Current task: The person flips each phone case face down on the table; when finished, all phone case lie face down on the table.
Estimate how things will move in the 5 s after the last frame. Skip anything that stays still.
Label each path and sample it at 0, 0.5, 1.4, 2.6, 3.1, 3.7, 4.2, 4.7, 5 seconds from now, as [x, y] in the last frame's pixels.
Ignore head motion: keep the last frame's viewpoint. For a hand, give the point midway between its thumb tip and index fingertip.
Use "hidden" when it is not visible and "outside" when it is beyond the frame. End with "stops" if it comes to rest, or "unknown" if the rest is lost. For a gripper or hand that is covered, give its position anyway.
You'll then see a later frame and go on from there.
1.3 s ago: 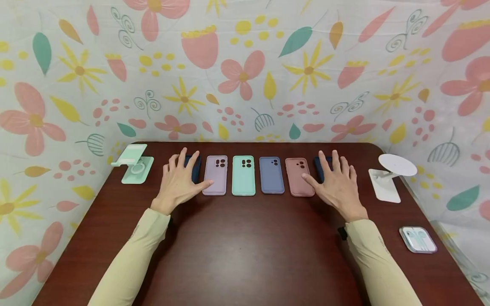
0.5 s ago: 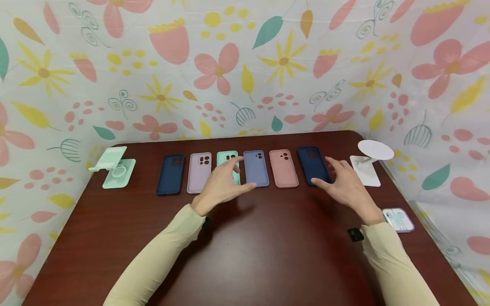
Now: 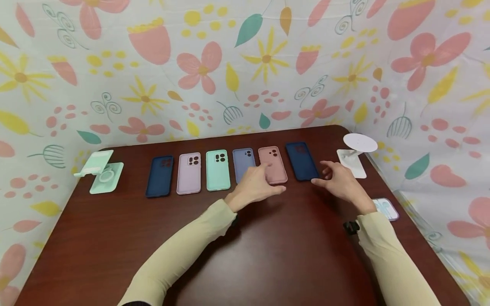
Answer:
navy blue phone case: [302, 162] [302, 162] [303, 161] [310, 155] [306, 156] [301, 155] [301, 156] [303, 158] [305, 160]
left hand: [286, 175] [310, 183] [310, 182] [326, 177] [320, 172] [312, 164] [309, 162] [310, 165] [310, 168]
right hand: [324, 171] [323, 173] [323, 174] [330, 169] [321, 170] [314, 176] [318, 175] [324, 176] [327, 176]

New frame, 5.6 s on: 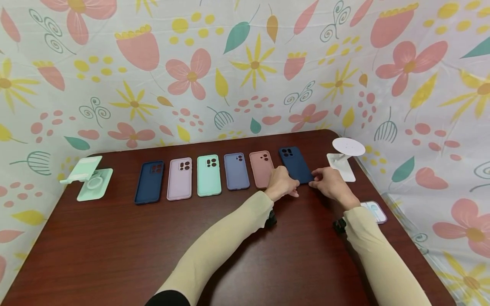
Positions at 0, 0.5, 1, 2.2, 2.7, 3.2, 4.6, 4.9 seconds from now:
left hand: [304, 183] [300, 177] [280, 183] [270, 187] [274, 188] [281, 181] [271, 168] [269, 168]
right hand: [319, 179] [318, 177] [302, 175] [283, 181] [284, 181] [286, 176] [275, 183] [276, 183]

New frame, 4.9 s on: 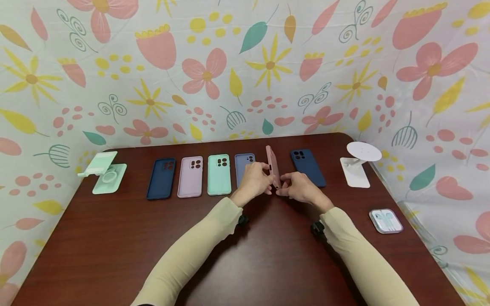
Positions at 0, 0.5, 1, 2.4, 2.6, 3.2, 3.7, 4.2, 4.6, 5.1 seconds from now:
left hand: [281, 170] [280, 173] [284, 186] [266, 183] [257, 179] [251, 190] [252, 188] [259, 183] [262, 180] [263, 181]
right hand: [286, 185] [292, 185] [297, 183] [282, 178] [274, 179] [263, 184] [264, 187] [265, 182] stops

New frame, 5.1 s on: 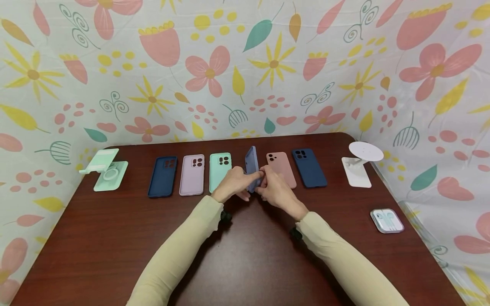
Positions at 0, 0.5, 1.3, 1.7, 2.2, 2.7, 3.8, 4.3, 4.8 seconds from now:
left hand: [266, 179] [259, 174] [251, 174] [250, 177] [253, 186] [255, 190] [234, 174] [222, 188] [222, 191]
right hand: [265, 181] [260, 186] [260, 185] [263, 184] [267, 184] [269, 184] [249, 183] [234, 186] [234, 191]

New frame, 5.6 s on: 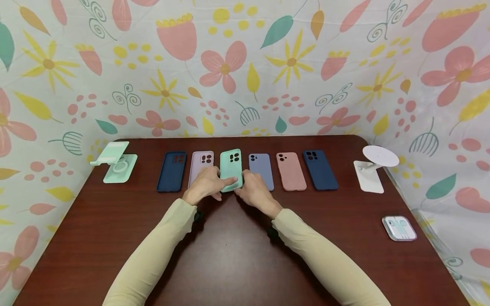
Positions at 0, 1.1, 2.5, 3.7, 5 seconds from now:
left hand: [238, 181] [242, 178] [227, 176] [230, 188] [202, 180]
right hand: [246, 185] [243, 178] [238, 191] [246, 191] [217, 185]

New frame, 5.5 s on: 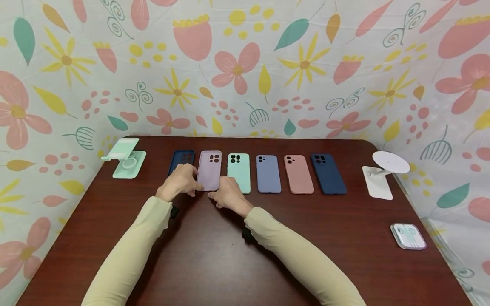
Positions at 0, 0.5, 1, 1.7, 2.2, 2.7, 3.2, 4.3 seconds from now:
left hand: [208, 179] [211, 180] [218, 181] [220, 179] [214, 173] [207, 173] [204, 175] [207, 183]
right hand: [220, 194] [222, 191] [223, 183] [219, 178] [214, 183] [214, 187] [217, 193] [224, 196]

